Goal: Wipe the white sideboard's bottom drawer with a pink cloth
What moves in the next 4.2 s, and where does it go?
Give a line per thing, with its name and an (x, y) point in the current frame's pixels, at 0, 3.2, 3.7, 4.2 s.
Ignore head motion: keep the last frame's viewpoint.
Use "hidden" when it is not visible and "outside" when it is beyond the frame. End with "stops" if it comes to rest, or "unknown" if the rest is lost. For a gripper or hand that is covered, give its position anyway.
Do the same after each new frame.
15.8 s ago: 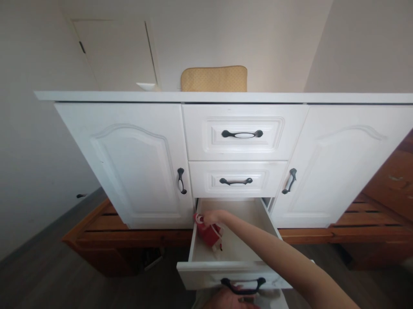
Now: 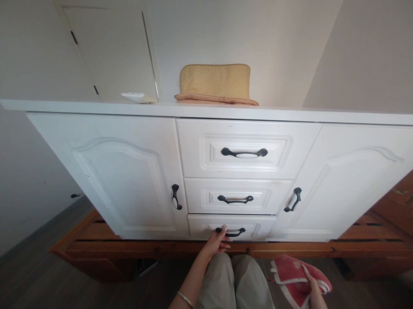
pink cloth: (298, 278) hidden (245, 279) (248, 281)
white remote control: (136, 97) (136, 97) (143, 101) (46, 180)

